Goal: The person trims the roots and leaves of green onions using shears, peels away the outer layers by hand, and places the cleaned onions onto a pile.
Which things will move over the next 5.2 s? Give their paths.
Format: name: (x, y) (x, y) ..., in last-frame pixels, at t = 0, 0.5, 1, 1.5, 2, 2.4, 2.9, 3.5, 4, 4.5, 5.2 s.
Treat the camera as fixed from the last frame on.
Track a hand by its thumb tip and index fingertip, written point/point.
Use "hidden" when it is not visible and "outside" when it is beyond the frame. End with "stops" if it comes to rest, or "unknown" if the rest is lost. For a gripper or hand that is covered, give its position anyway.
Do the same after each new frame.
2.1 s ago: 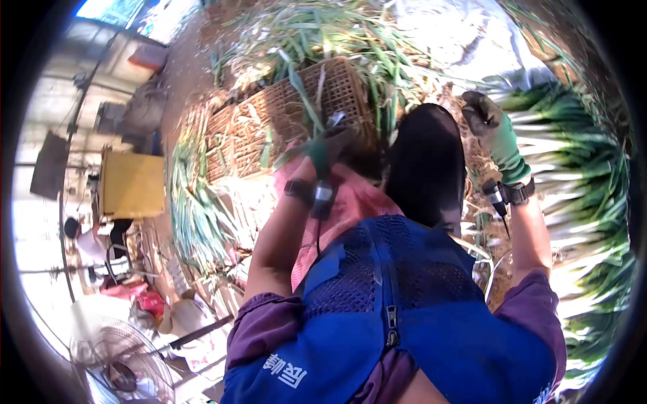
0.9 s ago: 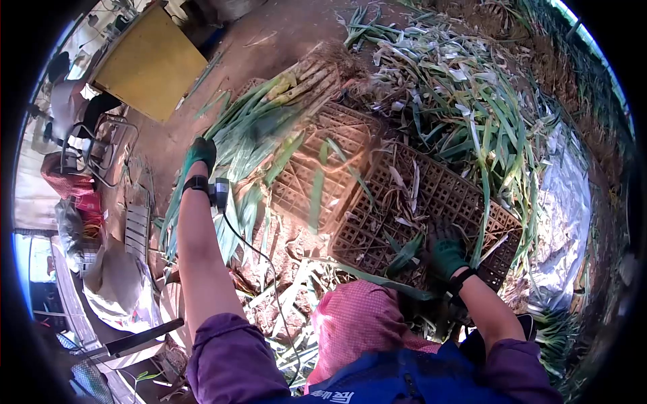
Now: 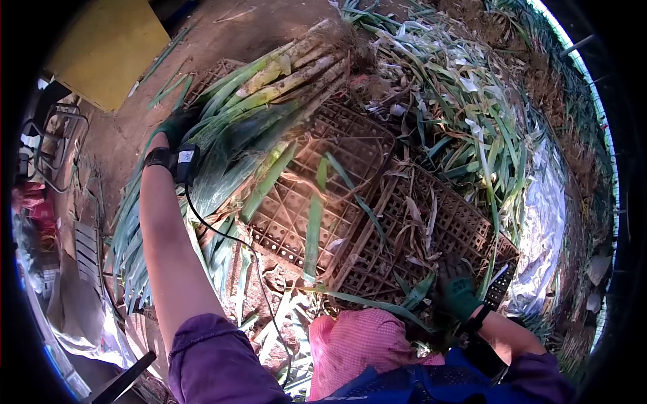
bundle of unpeeled green onions: (243, 126) (240, 124) (261, 164) (277, 164) (279, 167) (294, 177) (355, 228) (365, 248) (372, 225) (375, 234) (388, 239)
left hand: (190, 121)/(191, 123) (194, 117)/(196, 129) (241, 185)/(241, 181) (204, 131)/(190, 113) (214, 160)/(209, 156) (227, 160)/(221, 147) (340, 263)/(335, 238) (300, 213)/(278, 200) (277, 144)/(242, 137) (310, 190)/(303, 168) (351, 238)/(332, 222)
right hand: (433, 292)/(443, 259) (433, 291)/(443, 259) (267, 179)/(262, 136) (294, 193)/(291, 153) (346, 204)/(363, 165) (346, 195)/(350, 188) (416, 283)/(403, 279) (434, 302)/(428, 292) (429, 314)/(429, 298) (434, 308)/(429, 293) (479, 344)/(473, 335)

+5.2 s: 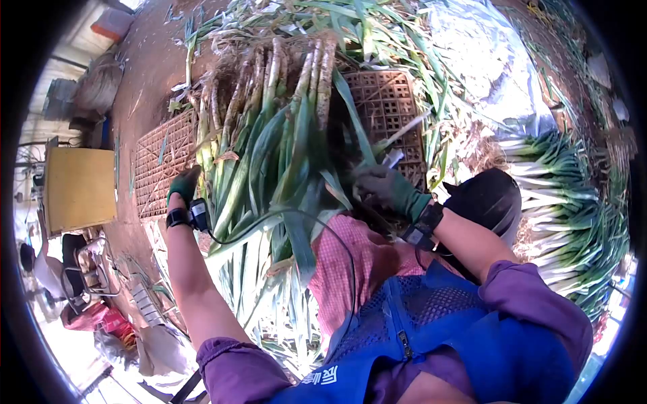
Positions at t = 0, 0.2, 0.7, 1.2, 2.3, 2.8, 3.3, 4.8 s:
bundle of unpeeled green onions: (263, 151) (253, 139) stops
dark trimming tool with hose: hidden hidden hidden (401, 233) (267, 261) (264, 265) (261, 270) (269, 343)
left hand: (199, 169)/(197, 169) (233, 164)/(231, 155) (438, 259)/(429, 238) (418, 256)/(423, 248) (318, 277)/(309, 281) unknown
right hand: (363, 177)/(359, 172) (419, 224)/(426, 215) (462, 212)/(455, 208) (476, 286)/(471, 257) (408, 196)/(415, 187) unknown

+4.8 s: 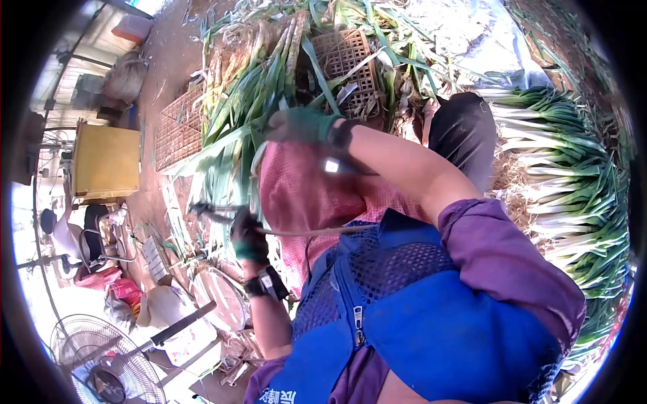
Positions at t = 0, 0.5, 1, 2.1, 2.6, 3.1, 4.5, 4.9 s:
dark trimming tool with hose: (214, 214) (182, 262) (209, 141) (357, 108) (356, 107) (374, 104) (365, 112) (372, 122)
green onion: hidden hidden hidden (276, 59) (278, 56) (339, 92) stops
left hand: (249, 216)/(251, 215) (211, 257)/(214, 247) (256, 164)/(260, 153) (284, 63)/(265, 57) (283, 75)/(268, 75) (342, 106)/(338, 101) (335, 112)/(335, 107) (346, 111)/(343, 112)
right hand: (273, 143)/(276, 131) (257, 250)/(258, 247) (340, 120)/(338, 105) (358, 130)/(373, 118) (357, 129)/(375, 115) (374, 125)/(377, 122) (368, 128)/(371, 123) (383, 147)/(389, 140)

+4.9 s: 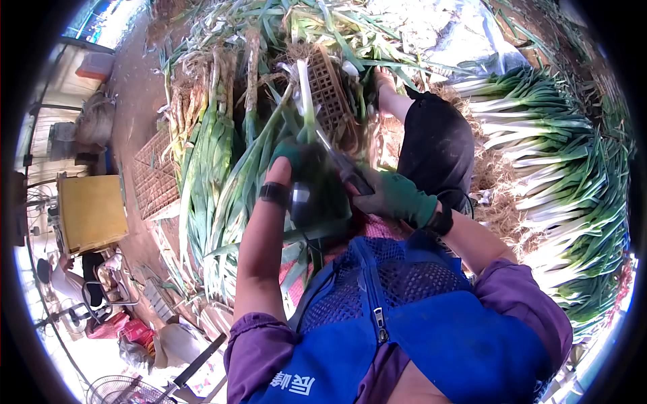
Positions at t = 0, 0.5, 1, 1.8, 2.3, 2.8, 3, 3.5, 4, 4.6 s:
dark trimming tool with hose: (344, 166) (331, 106) (369, 161) (340, 166) (362, 202) (345, 144) (335, 117) (336, 149) (341, 159) (335, 135)
green onion: (309, 127) (320, 134) (309, 128) (310, 128) (294, 120) (324, 132) (323, 134) (325, 111) stops
slender green onion: (270, 127) (270, 127) (270, 127) (270, 127) (270, 127) (270, 127) (270, 127) (266, 125) (292, 128) (312, 132)
left hand: (316, 148)/(312, 147) (321, 155)/(317, 155) (306, 142)/(307, 143) (305, 143)/(304, 147) (289, 145)/(294, 141) (321, 168)/(319, 165) (320, 169)/(319, 166) (272, 151)/(259, 142) (292, 145)/(286, 150) (318, 155)/(307, 156)
right hand: (358, 195)/(365, 180) (339, 130)/(336, 124) (380, 201)/(385, 190) (358, 197)/(366, 183) (384, 223)/(384, 206) (352, 168)/(364, 160) (335, 136)/(352, 130) (347, 173)/(354, 154) (351, 189)/(356, 178) (338, 158)/(344, 153)

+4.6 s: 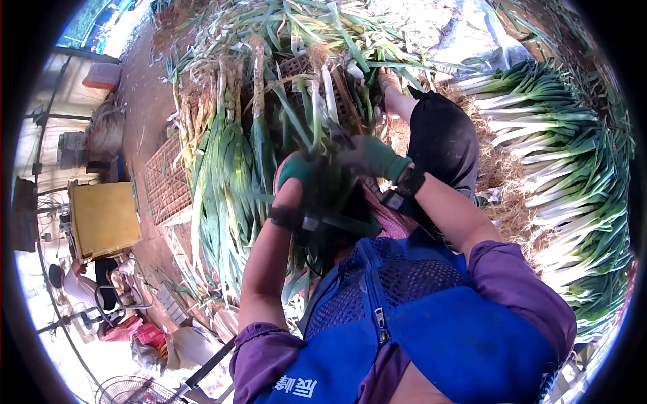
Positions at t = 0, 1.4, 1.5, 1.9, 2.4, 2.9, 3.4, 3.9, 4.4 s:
dark trimming tool with hose: (340, 138) (334, 133) (334, 133) (334, 134) (332, 133) (333, 135) (349, 138) (342, 164) (336, 160)
slender green onion: (317, 136) (319, 117) stops
thick green onion: (260, 126) (254, 128) (247, 129) (265, 135) (248, 139) (102, 240) (265, 123) (300, 142) (301, 141)
left hand: (324, 159)/(314, 160) (260, 143)/(249, 143) (253, 146)/(246, 148) (272, 147)/(258, 141) (258, 134)/(249, 132) (97, 246)/(89, 222) (278, 122)/(249, 130) (294, 152)/(290, 156) (291, 153)/(290, 153)
right hand: (344, 161)/(350, 156) (339, 155)/(352, 139) (341, 156)/(354, 140) (340, 157)/(354, 139) (337, 156)/(351, 139) (337, 156)/(353, 141) (339, 150)/(338, 153) (351, 199)/(360, 187) (343, 184)/(354, 176)

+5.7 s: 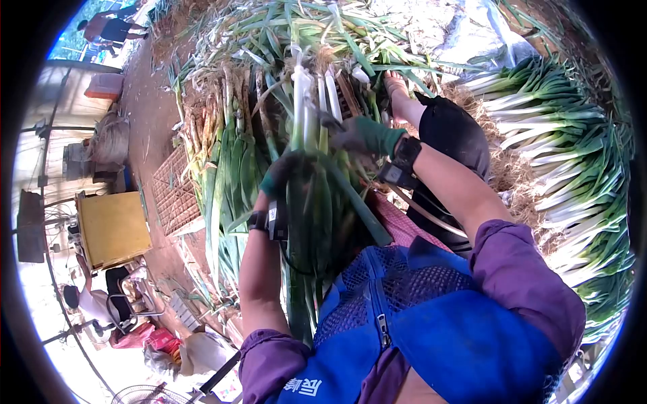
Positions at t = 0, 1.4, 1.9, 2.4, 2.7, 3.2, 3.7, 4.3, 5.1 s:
dark trimming tool with hose: (329, 121) (331, 143) (334, 146) (335, 181) (332, 184) (307, 134) (300, 112) (343, 141) hidden
slender green onion: (322, 103) hidden hidden hidden hidden hidden hidden hidden (323, 116)
thick green onion: (309, 146) (318, 147) (318, 147) (318, 147) (318, 147) (318, 147) (318, 147) (318, 147) (310, 123)
green onion: (270, 139) (270, 144) (252, 145) (293, 153) (285, 151) (284, 147) (285, 143) (281, 146) (296, 119)
left hand: (298, 152)/(310, 159) (281, 155)/(270, 160) (264, 171)/(260, 166) (292, 167)/(293, 170) (286, 170)/(289, 163) (288, 167)/(291, 166) (300, 158)/(275, 149) (288, 160)/(278, 159) (317, 131)/(307, 131)
right hand: (335, 145)/(342, 142) (339, 167)/(354, 152) (345, 169)/(357, 153) (345, 203)/(354, 198) (344, 210)/(355, 205) (319, 160)/(322, 157) (308, 143)/(309, 139) (350, 170)/(360, 166) (336, 129)/(330, 127)

